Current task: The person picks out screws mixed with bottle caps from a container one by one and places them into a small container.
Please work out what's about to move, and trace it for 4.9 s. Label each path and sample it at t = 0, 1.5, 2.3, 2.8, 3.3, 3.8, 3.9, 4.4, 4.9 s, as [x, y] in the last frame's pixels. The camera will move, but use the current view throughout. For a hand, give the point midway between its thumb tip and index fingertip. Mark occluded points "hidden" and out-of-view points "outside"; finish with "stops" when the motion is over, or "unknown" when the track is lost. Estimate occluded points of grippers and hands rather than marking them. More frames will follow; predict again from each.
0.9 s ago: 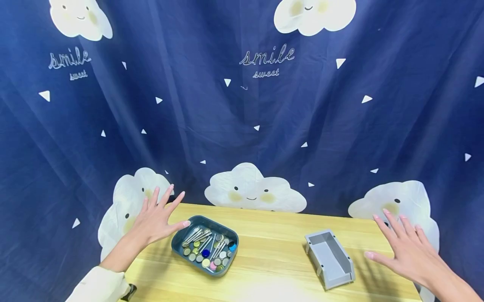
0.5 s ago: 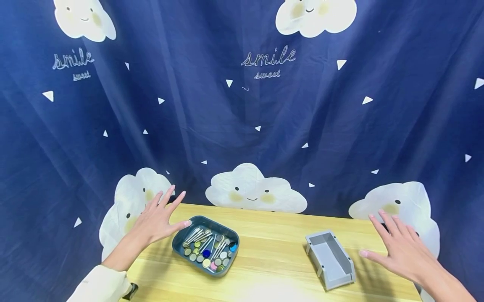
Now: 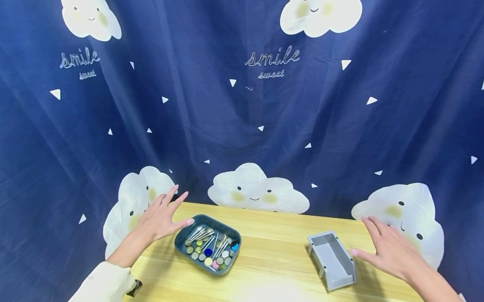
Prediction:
left hand: [187, 208] [187, 207] [188, 210] [190, 213] [189, 216] [186, 220] [186, 220] [182, 224] [184, 225]
right hand: [357, 237] [327, 238] [303, 242] [287, 241] [274, 245] [261, 250] [258, 250] [249, 251] [239, 252]

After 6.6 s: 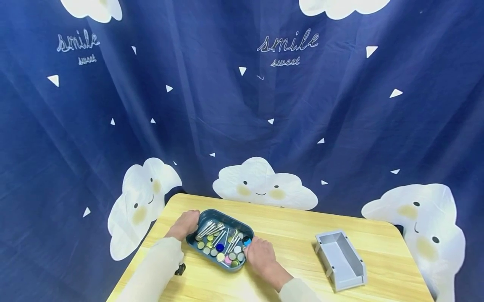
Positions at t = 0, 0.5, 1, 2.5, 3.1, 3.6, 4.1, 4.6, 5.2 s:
dark teal plastic tray: [219, 240] [229, 242] [239, 244] [262, 247] [270, 249] stops
left hand: [193, 222] [201, 226] [209, 230] [229, 239] [237, 243] stops
right hand: [251, 250] [261, 251] unknown

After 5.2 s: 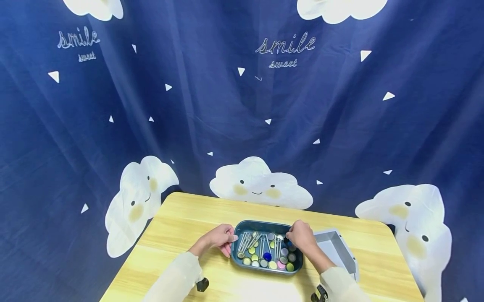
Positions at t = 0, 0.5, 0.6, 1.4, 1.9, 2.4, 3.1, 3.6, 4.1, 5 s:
long silver screw: [279, 248] [279, 248] [279, 248] [279, 248] [279, 249] [279, 249] [284, 246] [289, 240] [301, 239] [319, 245]
right hand: [291, 240] [285, 243] [284, 242] [282, 245] [279, 247] [278, 245] [281, 241] [288, 239] [297, 240] [318, 245]

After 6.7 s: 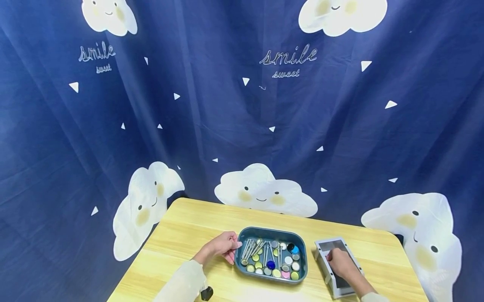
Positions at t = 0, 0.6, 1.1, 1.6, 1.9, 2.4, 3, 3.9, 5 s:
right hand: [329, 263] [329, 264] [327, 261] [331, 256] [328, 249] [317, 240] [298, 236] [283, 248] [284, 255]

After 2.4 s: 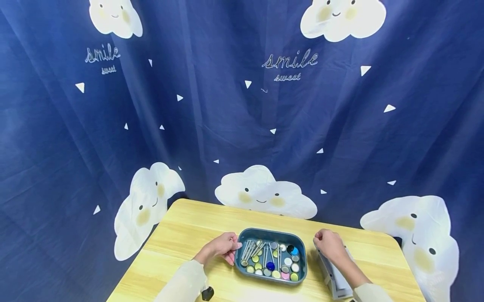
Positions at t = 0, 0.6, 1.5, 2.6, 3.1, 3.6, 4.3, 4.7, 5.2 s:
long silver screw: [279, 258] [279, 258] [279, 258] [279, 258] [279, 258] [279, 259] [282, 258] [283, 255] [289, 249]
right hand: [317, 242] [298, 237] [283, 249] [284, 256] [283, 255] [282, 255] [282, 256] [282, 253] [289, 248]

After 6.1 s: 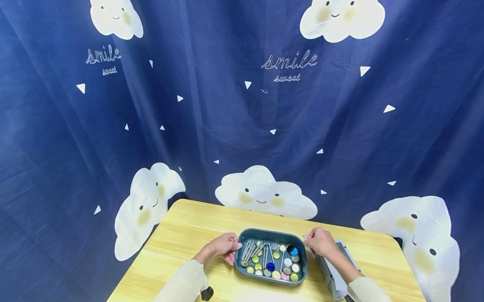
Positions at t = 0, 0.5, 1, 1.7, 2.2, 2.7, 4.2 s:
long silver screw: [309, 246] [322, 252] [330, 258] [332, 262] [332, 263] hidden hidden
right hand: [309, 246] [323, 253] [331, 259] [331, 266] [330, 267] [330, 264] [296, 246]

